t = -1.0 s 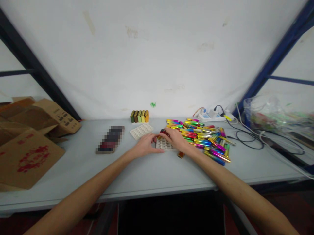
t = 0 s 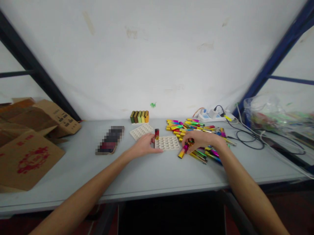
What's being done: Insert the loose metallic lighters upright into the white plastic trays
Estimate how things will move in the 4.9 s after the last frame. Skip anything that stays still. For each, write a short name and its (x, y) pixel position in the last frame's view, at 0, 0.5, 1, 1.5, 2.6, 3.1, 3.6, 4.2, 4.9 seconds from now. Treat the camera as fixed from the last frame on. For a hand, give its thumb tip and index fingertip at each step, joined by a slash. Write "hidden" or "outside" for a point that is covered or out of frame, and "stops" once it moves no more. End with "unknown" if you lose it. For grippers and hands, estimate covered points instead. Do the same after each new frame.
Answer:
pink and gold lighter: (184, 151) (178, 144) (172, 136) (174, 130) (169, 136) (159, 137) stops
red and gold lighter: hidden hidden hidden hidden hidden hidden hidden (189, 130) (178, 133)
gold and silver lighter: (197, 157) (191, 163) stops
right hand: (187, 154)/(184, 148) (180, 145)/(180, 143) (173, 130)/(170, 131) (171, 126)/(169, 129) (165, 130)/(170, 136) (158, 138)/(161, 138) (169, 132)/(170, 133) (184, 136)/(186, 133) (175, 126)/(173, 128)

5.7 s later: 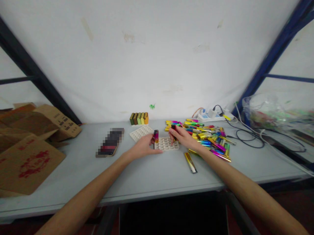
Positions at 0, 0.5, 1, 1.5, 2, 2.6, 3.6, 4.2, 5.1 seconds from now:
red and gold lighter: (173, 134) (178, 131) (173, 133) (162, 138) (158, 140) stops
red and gold lighter: hidden hidden hidden hidden hidden hidden (181, 124) (173, 133) (175, 131)
right hand: (169, 129)/(172, 139) (173, 131)/(179, 137) (168, 131)/(168, 133) (163, 137)/(161, 136) (160, 137)/(159, 137) (161, 139)/(164, 137) (181, 123)/(178, 123) (170, 127)/(172, 133) (172, 124)/(173, 135)

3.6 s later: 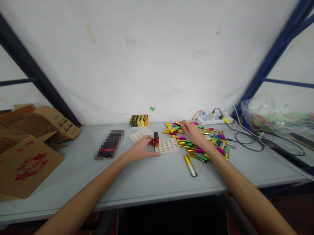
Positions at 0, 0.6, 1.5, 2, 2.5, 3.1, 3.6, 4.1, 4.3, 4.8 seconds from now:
red and gold lighter: (181, 127) (173, 136) (175, 134) (165, 143) (158, 144) stops
right hand: (180, 125)/(178, 125) (170, 130)/(172, 135) (172, 127)/(172, 138) (163, 138)/(164, 138) (157, 145)/(158, 143) (174, 134)/(176, 135) (176, 130)/(177, 130) (171, 131)/(168, 130) (171, 130)/(173, 131) (171, 128)/(173, 136)

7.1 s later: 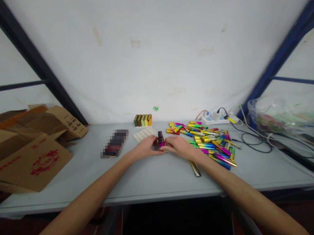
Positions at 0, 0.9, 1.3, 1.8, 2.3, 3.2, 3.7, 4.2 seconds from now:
green and gold lighter: hidden (181, 128) (178, 132) (180, 131) (175, 133) (166, 137) stops
right hand: (161, 146)/(166, 147) (179, 125)/(176, 120) (173, 128)/(177, 134) (179, 124)/(177, 135) unknown

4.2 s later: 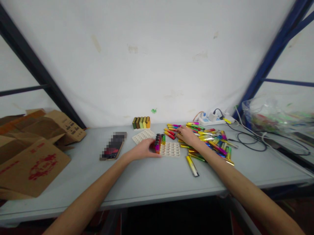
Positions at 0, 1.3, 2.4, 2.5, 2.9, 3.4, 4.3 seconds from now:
blue and gold lighter: (179, 133) (176, 134) (173, 134) (173, 134) (174, 135) (172, 135) (164, 140)
right hand: (176, 135)/(176, 132) (170, 134)/(172, 132) (169, 132)/(173, 139) unknown

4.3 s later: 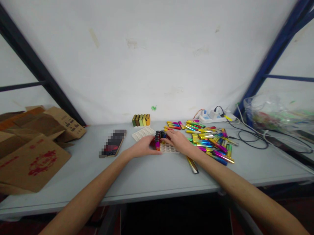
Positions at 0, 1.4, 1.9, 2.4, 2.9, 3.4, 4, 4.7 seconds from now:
red and gold lighter: (171, 127) (174, 128) (178, 127) (176, 131) (176, 131) (176, 130) (169, 139) (164, 141)
right hand: (162, 140)/(166, 138) (175, 132)/(176, 132) (173, 126)/(175, 127) (172, 125)/(176, 132) (175, 124)/(178, 134) (175, 121)/(171, 132) (165, 135)/(170, 135) (160, 141)/(166, 140)

